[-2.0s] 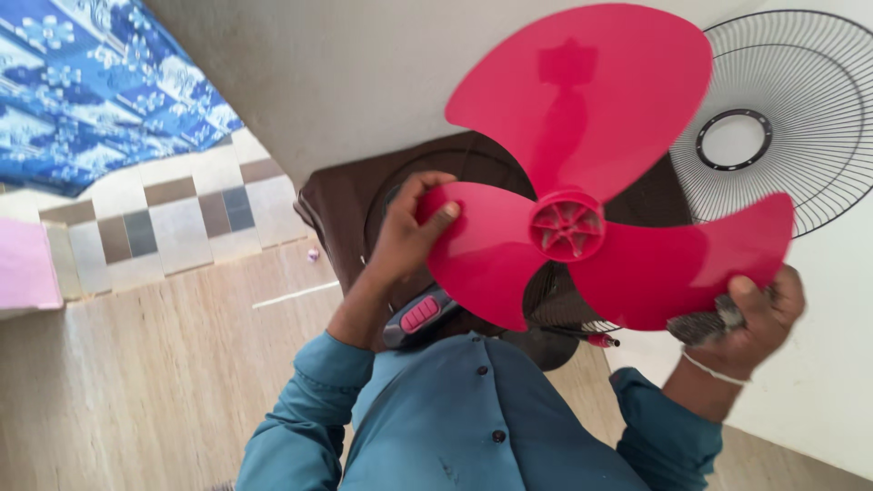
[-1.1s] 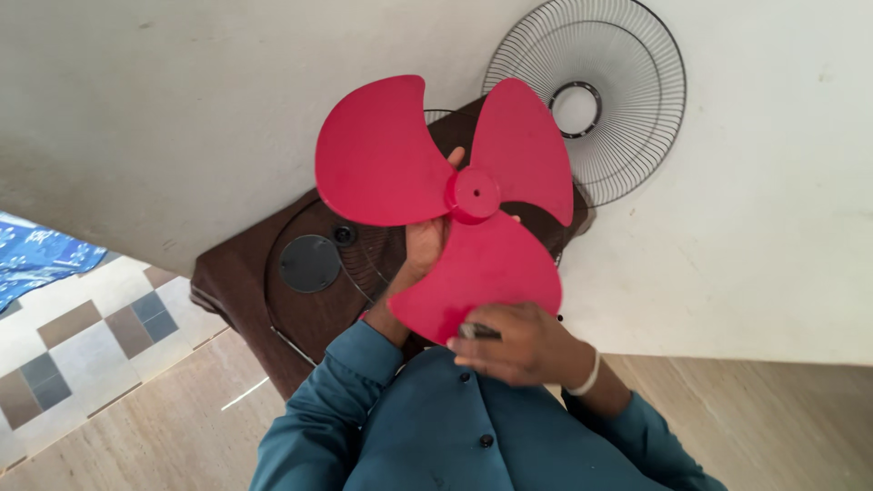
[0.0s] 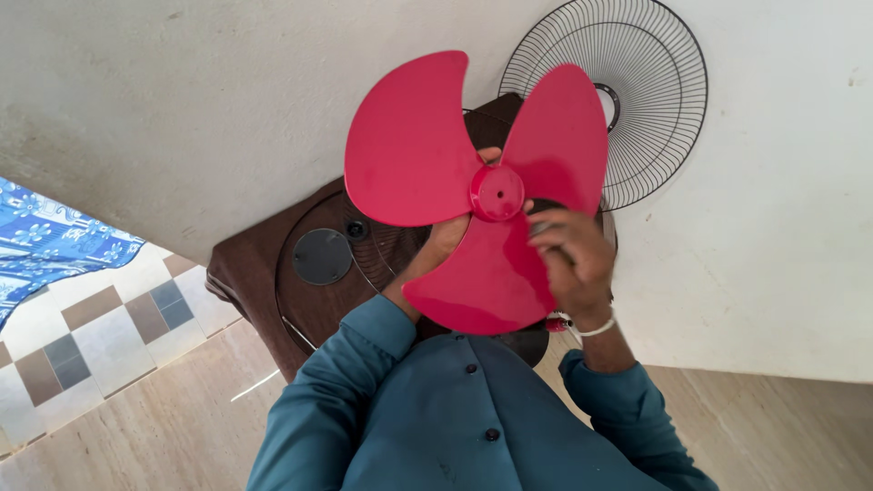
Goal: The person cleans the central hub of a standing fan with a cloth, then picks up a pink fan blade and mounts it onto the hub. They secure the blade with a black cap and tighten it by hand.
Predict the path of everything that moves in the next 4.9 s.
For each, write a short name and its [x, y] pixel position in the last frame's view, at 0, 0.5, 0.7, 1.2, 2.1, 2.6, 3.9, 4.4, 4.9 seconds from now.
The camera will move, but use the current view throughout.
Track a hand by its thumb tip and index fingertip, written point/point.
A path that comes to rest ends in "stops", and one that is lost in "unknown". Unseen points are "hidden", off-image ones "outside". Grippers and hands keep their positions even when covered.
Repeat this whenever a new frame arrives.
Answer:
pink fan blade: [496, 194] [521, 201] [507, 196] [506, 201] [526, 221] [454, 190] [470, 235] [443, 218] [435, 208]
grey patterned cloth: [542, 229] [482, 201] [437, 255] [417, 288] [458, 127] [533, 275] [529, 221] [564, 220] [536, 321]
left hand: [459, 180]/[490, 156] [487, 200]/[496, 171] [471, 179]/[484, 154] [471, 209]/[475, 166] [478, 206]/[490, 186] [406, 165]/[420, 162] [467, 245]/[451, 182] [423, 186]/[425, 183] [393, 187]/[407, 181]
right hand: [541, 247]/[537, 244] [479, 223]/[480, 209] [437, 267]/[431, 248] [417, 301]/[410, 290] [447, 198]/[429, 166] [557, 265]/[536, 267] [504, 146]/[501, 131] [587, 153]/[582, 150] [518, 268]/[503, 261]

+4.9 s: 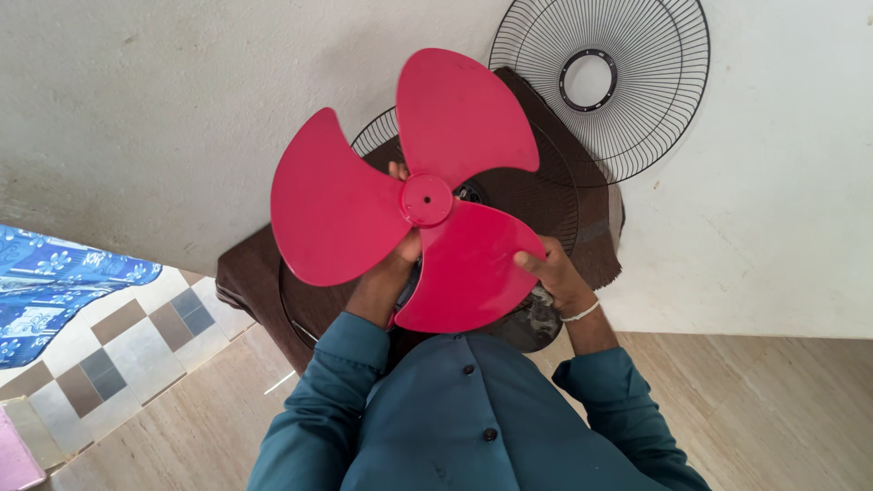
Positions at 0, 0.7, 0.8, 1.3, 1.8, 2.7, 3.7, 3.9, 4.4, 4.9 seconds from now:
pink fan blade: [427, 200] [545, 152] [544, 153] [557, 141] [556, 154] [452, 184] [390, 208] [385, 210] [403, 202] [407, 210]
grey patterned cloth: [542, 308] [568, 314] [573, 312] [577, 283] [574, 289] [540, 297] [489, 287] [486, 287] [490, 288] [501, 265]
left hand: [382, 183]/[395, 175] [392, 188]/[401, 176] [391, 190]/[399, 178] [397, 197]/[407, 188] [411, 199]/[424, 191] [431, 215]/[440, 211] [325, 263]/[323, 236] [322, 263]/[319, 235] [317, 253]/[313, 225] [344, 207]/[342, 179]
right hand: [518, 256]/[503, 248] [608, 230]/[585, 215] [606, 229]/[588, 221] [598, 255]/[582, 239] [586, 238]/[576, 245] [520, 264]/[520, 241] [463, 302]/[455, 296] [465, 300]/[454, 296] [471, 297]/[461, 293] [497, 274]/[474, 260]

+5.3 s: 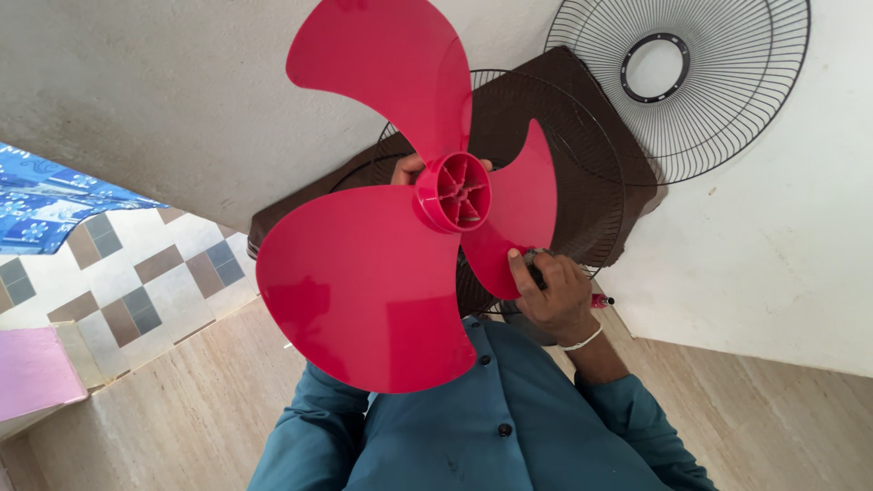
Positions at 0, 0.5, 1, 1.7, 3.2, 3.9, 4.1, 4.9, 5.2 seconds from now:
pink fan blade: [454, 192] [497, 158] [497, 165] [499, 175] [504, 149] [500, 150] stops
grey patterned cloth: [536, 262] [539, 310] [607, 301] [655, 241] [597, 277] [585, 275] stops
left hand: [413, 162]/[416, 130] [469, 204]/[458, 139] [486, 216]/[499, 153] [504, 204]/[512, 144] [512, 171]/[518, 130] [507, 170]/[512, 131] [507, 169]/[511, 130] [506, 172]/[514, 133] [504, 177]/[512, 137]
right hand: [528, 274]/[512, 251] [553, 262]/[567, 251] [605, 224]/[600, 218] [694, 160]/[659, 166] [596, 232]/[595, 230] [584, 237]/[586, 230] stops

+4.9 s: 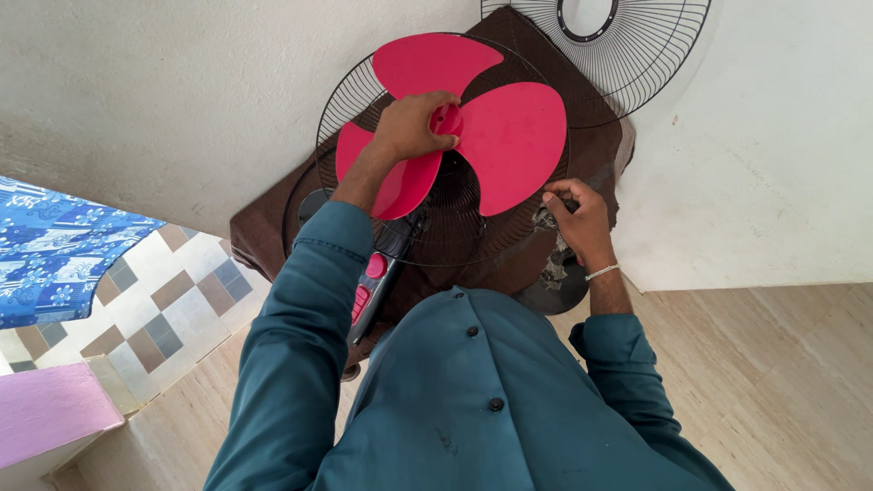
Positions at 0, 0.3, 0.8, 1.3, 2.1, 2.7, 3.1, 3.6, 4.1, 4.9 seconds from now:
pink fan blade: [445, 123] [443, 126] [443, 131] [440, 135] [441, 122] [449, 132] [448, 135] [445, 138] [442, 141] [446, 130]
left hand: [454, 144]/[454, 102] [453, 149]/[453, 107] [451, 154]/[454, 110] [450, 156]/[451, 114] [452, 142]/[446, 102] [457, 155]/[457, 113] [456, 158]/[457, 116] [454, 160]/[455, 119] [451, 162]/[453, 121] [455, 153]/[456, 110]

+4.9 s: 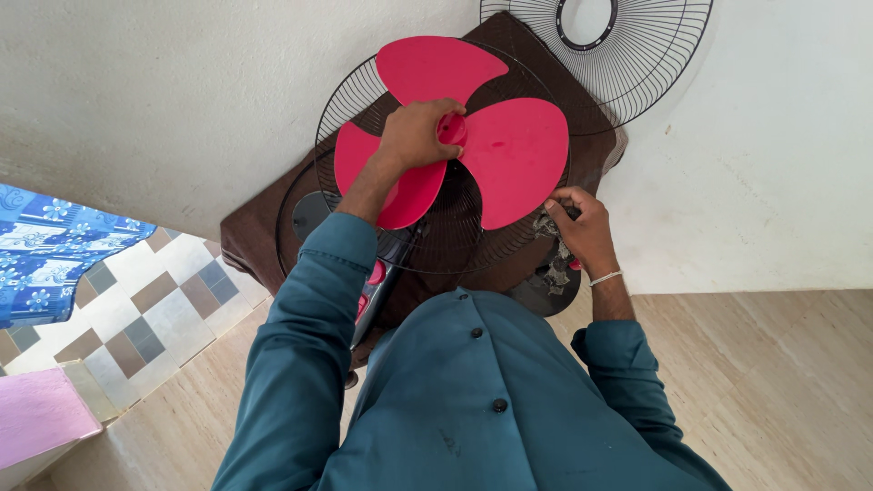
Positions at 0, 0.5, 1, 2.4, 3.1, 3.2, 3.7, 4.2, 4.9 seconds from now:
pink fan blade: [449, 131] [453, 138] [451, 141] [453, 146] [452, 152] [452, 151] [453, 151] [456, 152] [463, 129]
left hand: [457, 154]/[459, 111] [461, 160]/[463, 117] [458, 163]/[460, 121] [459, 168]/[462, 128] [459, 174]/[461, 133] [460, 175]/[461, 133] [460, 174]/[460, 132] [465, 173]/[462, 131] [409, 191]/[401, 164]
right hand: [547, 203]/[548, 199] [545, 202]/[549, 199] [546, 202]/[549, 199] [556, 201]/[557, 196] [558, 201]/[559, 196] [558, 201]/[558, 195] [561, 201]/[561, 195] [563, 199]/[563, 196] [569, 181]/[565, 179]

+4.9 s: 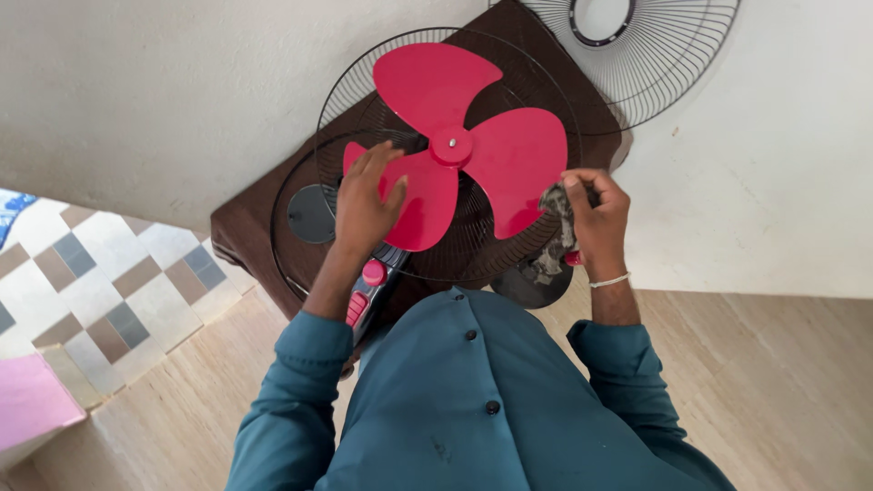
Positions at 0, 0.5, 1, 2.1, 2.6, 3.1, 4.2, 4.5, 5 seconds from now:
pink fan blade: [452, 146] [452, 146] [452, 146] [452, 146] [452, 146] [452, 146] [476, 134] stops
grey patterned cloth: [557, 225] [511, 186] [479, 205] [500, 226] [494, 187] [458, 239] [502, 170] [503, 172] [511, 188]
small black cap: hidden [381, 162] [381, 162] [369, 180] [367, 203] [449, 230] [479, 125] [481, 124] [493, 134]
left hand: [404, 184]/[396, 155] [326, 237]/[326, 229] [343, 269]/[339, 264] [372, 178]/[361, 173] [356, 201]/[363, 190] [441, 199]/[454, 193] [486, 163]/[463, 113] stops
right hand: [569, 180]/[564, 177] [517, 173]/[522, 152] [493, 174]/[480, 181] [519, 200]/[500, 204] [500, 193]/[503, 162] [460, 242]/[450, 216] [487, 125]/[476, 117] [495, 124]/[478, 112] [504, 138]/[495, 125]

